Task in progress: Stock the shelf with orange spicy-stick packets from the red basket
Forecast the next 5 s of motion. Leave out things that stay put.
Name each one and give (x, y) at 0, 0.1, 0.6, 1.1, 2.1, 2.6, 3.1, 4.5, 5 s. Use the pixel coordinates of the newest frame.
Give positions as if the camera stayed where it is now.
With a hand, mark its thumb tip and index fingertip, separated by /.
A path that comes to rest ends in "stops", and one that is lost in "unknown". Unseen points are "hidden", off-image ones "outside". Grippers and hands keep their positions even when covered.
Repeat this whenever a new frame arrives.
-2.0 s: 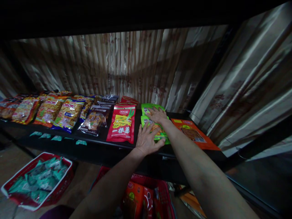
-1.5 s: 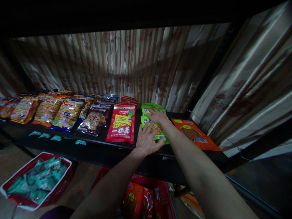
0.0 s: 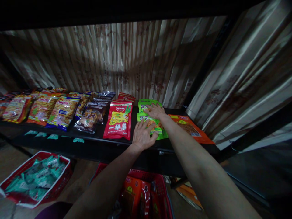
left hand: (156, 133)/(155, 125) (156, 133)/(155, 125) (157, 133)/(155, 125) (159, 135)/(156, 124) (157, 134)/(155, 122) (156, 134)/(156, 125) (156, 133)/(156, 126) (152, 129)/(150, 121) (148, 127)/(147, 119)
right hand: (144, 109)/(147, 105) (143, 109)/(146, 105) (143, 111)/(146, 106) (149, 112)/(151, 108) (149, 108)/(151, 105) (147, 110)/(150, 107) (145, 109)/(148, 106) (151, 109)/(153, 105) (151, 113)/(152, 110)

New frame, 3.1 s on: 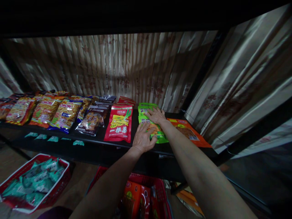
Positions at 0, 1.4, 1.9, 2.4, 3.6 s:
left hand: (155, 136)/(155, 129) (151, 132)/(150, 124) (148, 131)/(147, 123) (149, 131)/(148, 124) (151, 132)/(150, 125)
right hand: (145, 113)/(147, 110) (151, 113)/(152, 109) (151, 117)/(151, 114) (151, 115)/(152, 112) (153, 114)/(153, 111)

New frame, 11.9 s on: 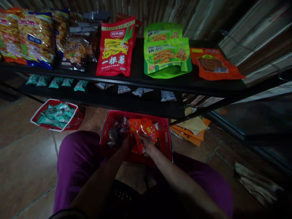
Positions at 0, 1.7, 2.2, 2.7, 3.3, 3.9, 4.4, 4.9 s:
orange spicy-stick packet: (139, 134) (140, 131) (138, 129) (140, 128) (145, 119) (147, 116) stops
right hand: (140, 135)/(141, 136) (141, 131)/(144, 133) (139, 128)/(143, 130) (147, 123)/(150, 125) (153, 116)/(153, 113) (157, 112)/(156, 111) stops

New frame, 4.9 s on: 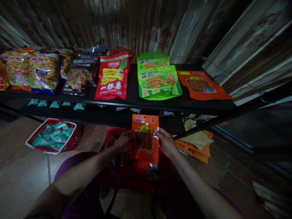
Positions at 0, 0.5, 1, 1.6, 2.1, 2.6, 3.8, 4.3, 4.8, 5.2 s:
orange spicy-stick packet: (145, 137) (141, 135) (146, 131) (145, 128) (139, 126) (138, 125) (140, 132) (137, 136) (135, 133) (133, 135)
left hand: (137, 135)/(138, 135) (134, 132)/(136, 132) (138, 137)/(139, 135) (138, 140)/(140, 136) (134, 138)/(134, 133) (132, 137)/(133, 134) (131, 134)/(132, 135) (125, 126)/(124, 129) (129, 129)/(121, 122) (134, 135)/(135, 130)
right hand: (154, 131)/(154, 129) (151, 134)/(150, 130) (154, 131)/(155, 129) (154, 132)/(156, 130) (148, 140)/(148, 136) (148, 140)/(147, 135) (149, 137)/(148, 134) (146, 140)/(145, 137) (143, 142)/(142, 145) (142, 147)/(136, 144)

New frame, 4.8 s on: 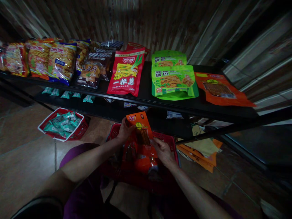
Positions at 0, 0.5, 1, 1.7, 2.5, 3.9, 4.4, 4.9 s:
orange spicy-stick packet: (141, 131) (140, 133) (145, 131) (149, 143) (149, 140) (160, 158) (158, 137) (165, 137)
left hand: (136, 126)/(129, 118) (141, 133)/(142, 128) (141, 131)/(143, 132) (143, 132)/(145, 132) (144, 137)/(144, 135) (143, 148)/(146, 144) (142, 130)/(145, 126) (147, 131)/(152, 125)
right hand: (150, 140)/(148, 144) (147, 146)/(142, 142) (144, 148)/(141, 142) (161, 133)/(159, 130) (165, 134)/(163, 132) (189, 159)/(186, 148) (183, 166)/(179, 151) (186, 163)/(187, 143)

